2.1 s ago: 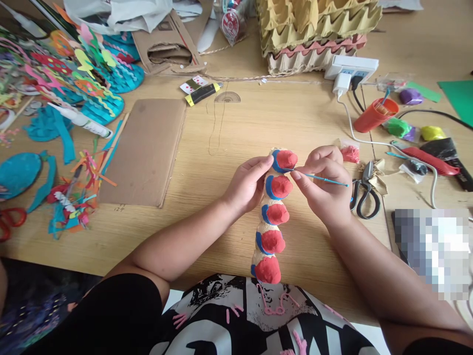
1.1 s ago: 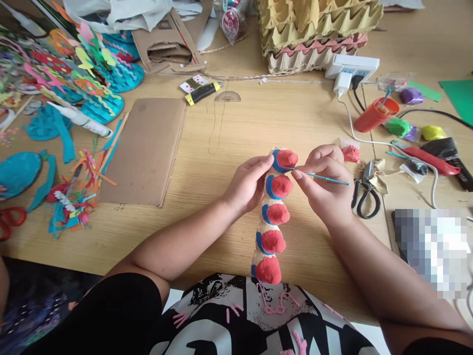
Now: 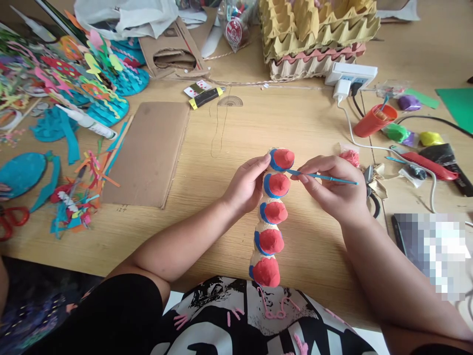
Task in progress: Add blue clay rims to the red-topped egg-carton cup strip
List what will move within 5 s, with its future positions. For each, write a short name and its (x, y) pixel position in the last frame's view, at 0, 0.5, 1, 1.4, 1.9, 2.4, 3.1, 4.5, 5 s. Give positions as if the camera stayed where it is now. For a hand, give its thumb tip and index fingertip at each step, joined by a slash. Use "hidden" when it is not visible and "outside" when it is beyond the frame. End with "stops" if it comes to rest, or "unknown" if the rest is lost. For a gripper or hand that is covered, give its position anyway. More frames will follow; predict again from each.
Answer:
left hand: (269, 151)/(279, 159) (271, 151)/(281, 162) (269, 151)/(283, 161) (272, 153)/(288, 159) (273, 155)/(285, 161) (274, 154)/(285, 163) (273, 155)/(286, 163) (274, 154)/(288, 164) (276, 157)/(279, 165)
right hand: (297, 180)/(301, 176) (290, 179)/(295, 177) (292, 178)/(296, 177) (287, 179)/(295, 177) (291, 179)/(296, 177) (293, 178)/(297, 177) (293, 178)/(298, 179) (301, 174)/(304, 176) (293, 181)/(299, 180)

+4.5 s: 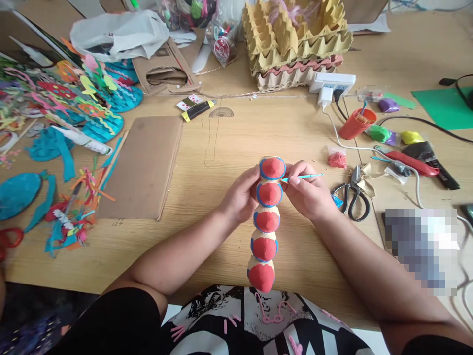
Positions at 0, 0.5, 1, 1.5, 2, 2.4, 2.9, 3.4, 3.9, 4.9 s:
egg-carton strip with red and blue clay: (267, 220) (269, 220) (269, 221) (270, 221) (269, 221) (269, 221) (270, 221) (270, 222) (268, 223) (264, 230)
thin blue sculpting tool: (302, 177) (303, 184) (299, 186) (295, 188) (297, 188) (295, 189) (296, 189) (296, 189) (299, 187) (301, 185)
left hand: (261, 162)/(277, 170) (264, 164)/(268, 171) (268, 168)/(270, 177) (268, 169)/(269, 179) (268, 169)/(269, 179) (268, 169)/(269, 179) (268, 169)/(269, 179) (268, 169)/(268, 179) (267, 167)/(269, 175) (275, 172)/(271, 184)
right hand: (288, 179)/(292, 180) (282, 185)/(287, 184) (277, 186)/(279, 185) stops

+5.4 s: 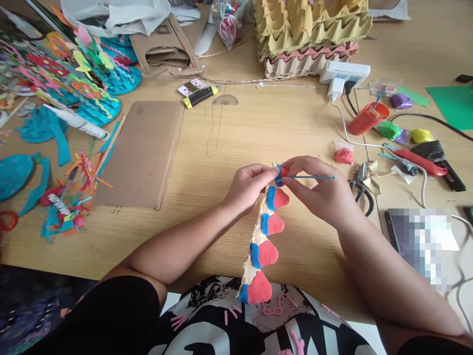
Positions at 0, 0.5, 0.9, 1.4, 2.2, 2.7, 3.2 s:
egg-carton strip with red and blue clay: (269, 225) (271, 211) (271, 215) (271, 215) (267, 216) (274, 218) (271, 221)
thin blue sculpting tool: (307, 177) (317, 175) (316, 178) (315, 181) (315, 184) (317, 173) (316, 176)
left hand: (283, 166)/(277, 177) (269, 151)/(273, 157) (269, 153)/(277, 156) (267, 153)/(275, 156) (273, 155)/(281, 162) (267, 151)/(283, 162) (266, 154)/(281, 166)
right hand: (284, 178)/(289, 180) (292, 173)/(296, 173) (287, 176)/(292, 176) (287, 175)/(294, 176) (286, 178)/(293, 179) (296, 173)/(301, 174) (292, 176)/(299, 176)

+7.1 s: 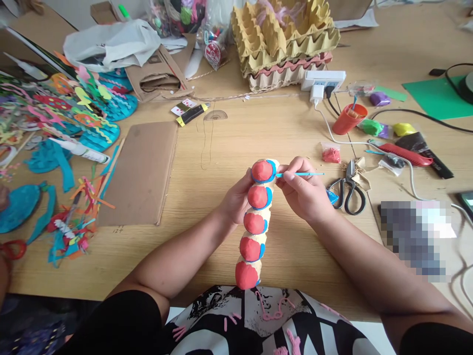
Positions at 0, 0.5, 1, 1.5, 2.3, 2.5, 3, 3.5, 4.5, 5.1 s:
egg-carton strip with red and blue clay: hidden (257, 225) (259, 221) (270, 219) (269, 223) (268, 223) (269, 224) (267, 225) (267, 219) (268, 218)
right hand: (283, 173)/(290, 177) (285, 171)/(291, 177) (286, 162)/(282, 164) (287, 166)/(280, 175) (282, 169)/(275, 176) (284, 168)/(275, 175) (284, 168)/(278, 175) (277, 172)/(277, 178) (279, 163)/(272, 173) (281, 166)/(278, 177)

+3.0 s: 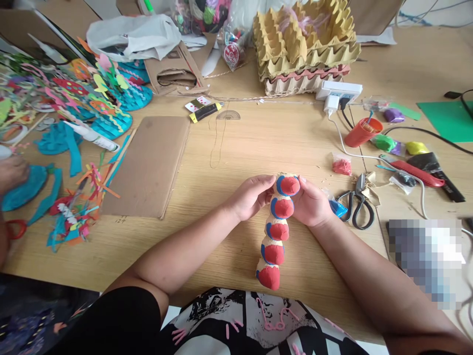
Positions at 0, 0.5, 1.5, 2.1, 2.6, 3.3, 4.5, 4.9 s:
left hand: (278, 176)/(281, 188) (276, 177)/(277, 186) (276, 172)/(284, 179) (272, 171)/(283, 172) (275, 172)/(284, 179) (272, 171)/(280, 177) (270, 168)/(279, 170) (270, 168)/(281, 171)
right hand: (297, 175)/(289, 181) (289, 179)/(288, 184) (292, 170)/(283, 178) (295, 173)/(290, 184) (294, 173)/(289, 183) (296, 172)/(288, 182) (291, 180)/(284, 185) (286, 186)/(283, 187)

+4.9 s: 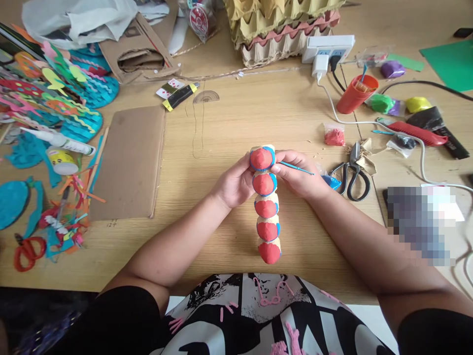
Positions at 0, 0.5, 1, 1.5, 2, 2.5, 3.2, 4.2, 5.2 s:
egg-carton strip with red and blue clay: (267, 207) (268, 204) (273, 205) (274, 204) (273, 203) (282, 205) (273, 207) (268, 199) (244, 198)
thin blue sculpting tool: (296, 168) (281, 160) hidden hidden hidden hidden hidden (282, 155) (285, 174)
left hand: (252, 148)/(266, 150) (251, 147)/(265, 151) (261, 158)/(265, 161) (264, 162)/(264, 163) (267, 165)/(260, 168) (265, 166)/(263, 171) (249, 147)/(261, 163) (253, 148)/(264, 153) (238, 139)/(253, 167)
right hand: (271, 165)/(269, 167) (283, 147)/(266, 159) (278, 144)/(267, 154) (279, 145)/(268, 155) (279, 145)/(266, 154) (279, 144)/(269, 156) (277, 150)/(268, 160) (285, 139)/(273, 150) (267, 171)/(270, 169)

